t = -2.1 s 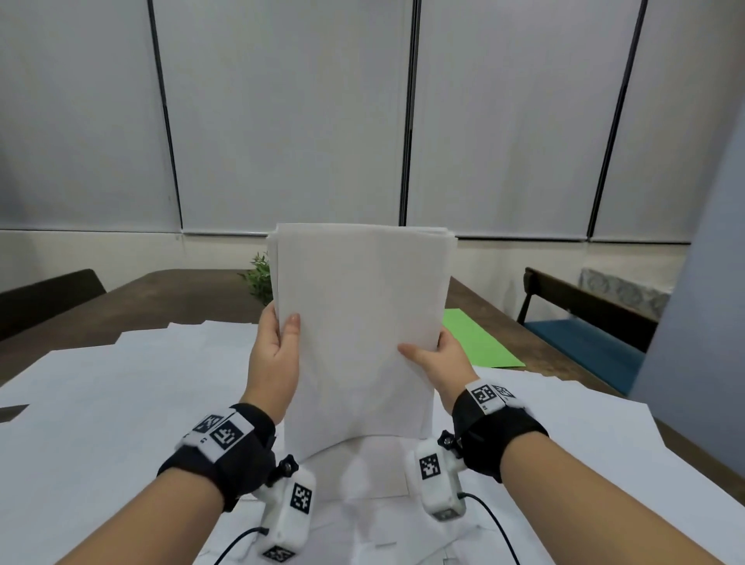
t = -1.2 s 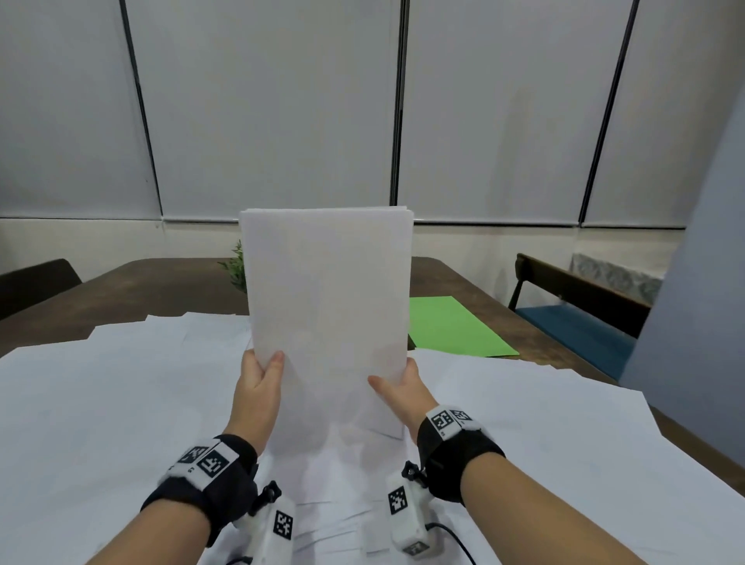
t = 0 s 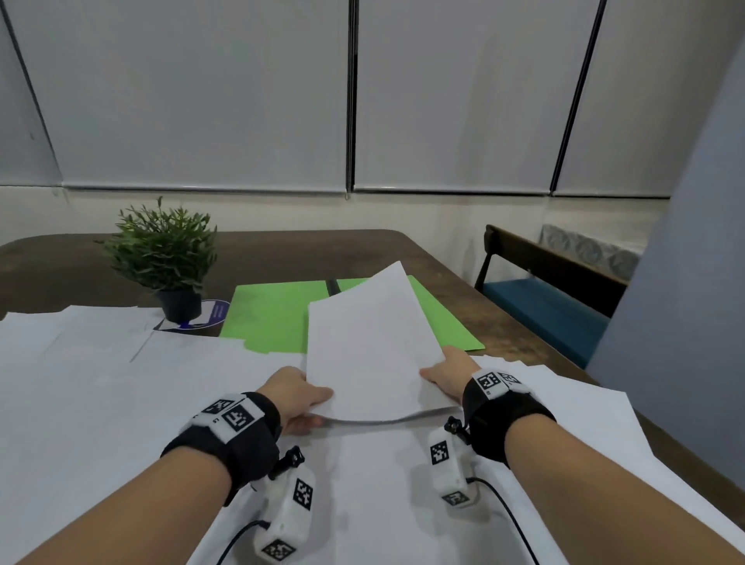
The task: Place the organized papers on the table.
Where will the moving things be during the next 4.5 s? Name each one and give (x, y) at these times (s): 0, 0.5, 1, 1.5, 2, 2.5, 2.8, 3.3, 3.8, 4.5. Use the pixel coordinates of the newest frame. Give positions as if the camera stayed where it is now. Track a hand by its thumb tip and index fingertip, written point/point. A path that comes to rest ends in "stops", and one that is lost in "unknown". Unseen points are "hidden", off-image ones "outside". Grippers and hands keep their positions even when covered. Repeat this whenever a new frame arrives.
stack of white paper: hidden hidden (123, 505) (140, 521) (174, 472) (153, 487) (165, 490) (123, 497) (110, 476) (146, 494)
left hand: (331, 394)/(322, 398) (271, 368)/(249, 372) outside outside (8, 559)/outside outside outside outside outside outside
right hand: (424, 369)/(431, 364) (388, 363)/(424, 343) (191, 537)/(262, 482) outside/(279, 493) (264, 487)/(305, 478) (271, 481)/(312, 456) (264, 493)/(308, 465) (272, 482)/(313, 461) (255, 441)/(293, 471) (244, 467)/(282, 484)

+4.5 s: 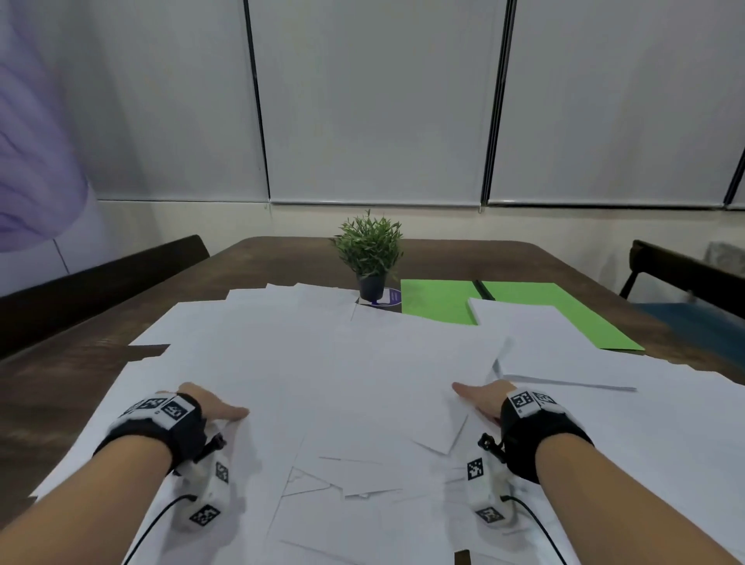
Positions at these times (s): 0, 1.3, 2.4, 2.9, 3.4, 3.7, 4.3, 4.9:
stack of white paper: (402, 390) (404, 412) (384, 402) (379, 391) (403, 410) (406, 407) (398, 342) (403, 288)
left hand: (254, 398)/(210, 401) (266, 406)/(237, 396) (151, 300)/(142, 307) (235, 294)/(228, 301) (348, 395)/(325, 404) (344, 396)/(323, 395) (352, 312)/(329, 309) (331, 265)/(331, 254)
right hand: (455, 391)/(479, 409) (454, 404)/(484, 398) (462, 402)/(477, 397) (470, 374)/(477, 401) (448, 397)/(476, 402) (460, 411)/(475, 400) (469, 357)/(461, 341) (453, 318)/(448, 304)

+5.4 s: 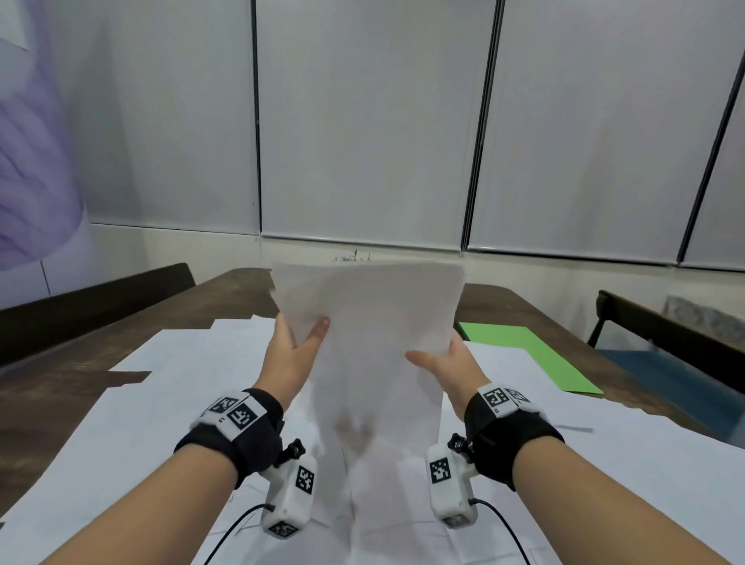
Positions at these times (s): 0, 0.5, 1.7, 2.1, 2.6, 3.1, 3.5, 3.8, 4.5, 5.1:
stack of white paper: (369, 355) (373, 340) (377, 438) (378, 439) (376, 438) (376, 435) (378, 436) (376, 433) (373, 432) (364, 421)
left hand: (325, 315)/(309, 300) (324, 305)/(311, 297) (270, 442)/(243, 434) (269, 421)/(232, 420) (237, 423)/(202, 425) (230, 414)/(197, 429) (228, 403)/(203, 391) (243, 316)/(221, 329) (355, 416)/(326, 428) (326, 387)/(319, 409)
right hand: (402, 355)/(417, 329) (410, 343)/(420, 320) (426, 433)/(447, 429) (430, 437)/(451, 430) (432, 441)/(454, 433) (431, 441)/(447, 434) (432, 437)/(455, 427) (434, 439)/(454, 429) (434, 389)/(446, 420) (395, 420)/(444, 425)

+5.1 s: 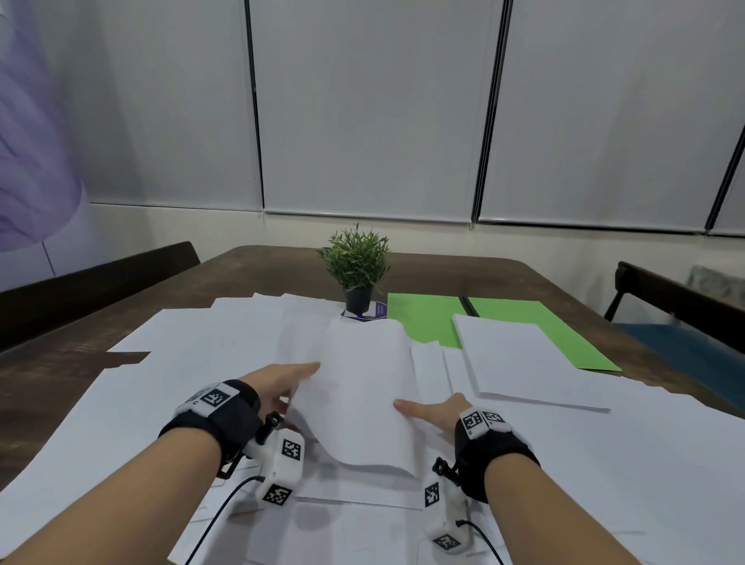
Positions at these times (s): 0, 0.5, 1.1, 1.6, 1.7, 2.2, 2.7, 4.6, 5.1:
stack of white paper: (363, 402) (354, 398) (383, 388) (395, 415) (392, 410) (379, 295) (381, 300) hidden hidden
left hand: (322, 368)/(316, 390) (289, 342)/(268, 356) (353, 354)/(327, 359) (362, 385)/(323, 387) (350, 389)/(304, 384) (329, 302)/(320, 288) (329, 285)/(328, 267) (224, 416)/(183, 417) (196, 419)/(151, 418)
right hand: (395, 401)/(449, 405) (412, 430)/(447, 419) (451, 365)/(457, 394) (433, 415)/(449, 405) (426, 423)/(437, 403) (427, 325)/(435, 311) (429, 308)/(431, 288) unknown

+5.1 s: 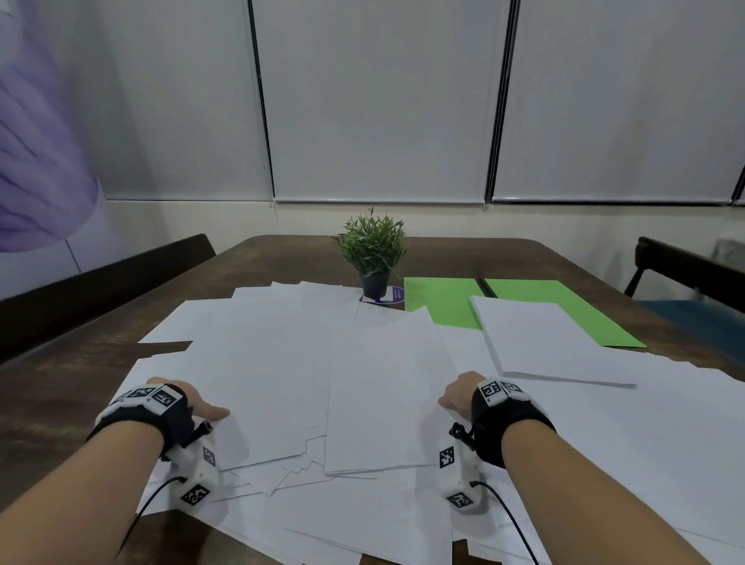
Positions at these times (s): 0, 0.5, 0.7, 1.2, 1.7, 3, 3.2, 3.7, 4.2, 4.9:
stack of white paper: hidden (387, 389) (386, 388) (393, 399) (403, 377) (413, 299) (446, 308) (535, 308) (546, 330) (556, 341)
left hand: (230, 403)/(187, 403) (204, 373)/(180, 377) (232, 345)/(218, 356) (356, 399)/(331, 409) (343, 353)/(321, 387) (365, 341)/(350, 332) (396, 333)/(389, 324) unknown

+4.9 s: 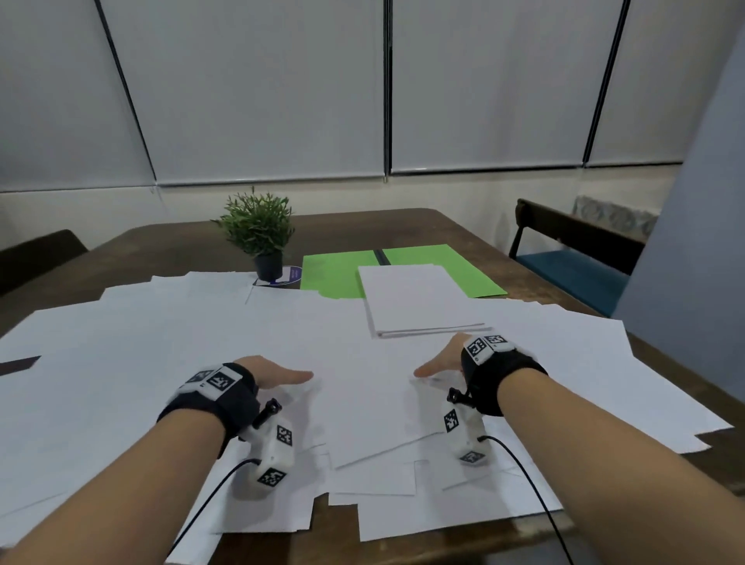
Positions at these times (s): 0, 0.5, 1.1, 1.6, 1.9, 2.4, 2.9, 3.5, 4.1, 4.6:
bunch of loose white sheets: (367, 390) (339, 385) (285, 396) (254, 384) (247, 388) (249, 340) (231, 221) (240, 294) (226, 260) (224, 277)
left hand: (308, 371)/(273, 378) (310, 388)/(260, 380) (251, 399)/(225, 408) (200, 400)/(184, 402) unknown
right hand: (415, 374)/(449, 371) (381, 400)/(409, 387) (338, 392)/(365, 375) (296, 394)/(340, 373) (288, 392)/(322, 378) (302, 355)/(318, 336) (282, 256)/(318, 242) (292, 281)/(305, 274) (266, 270)/(298, 238) (265, 287)/(295, 249)

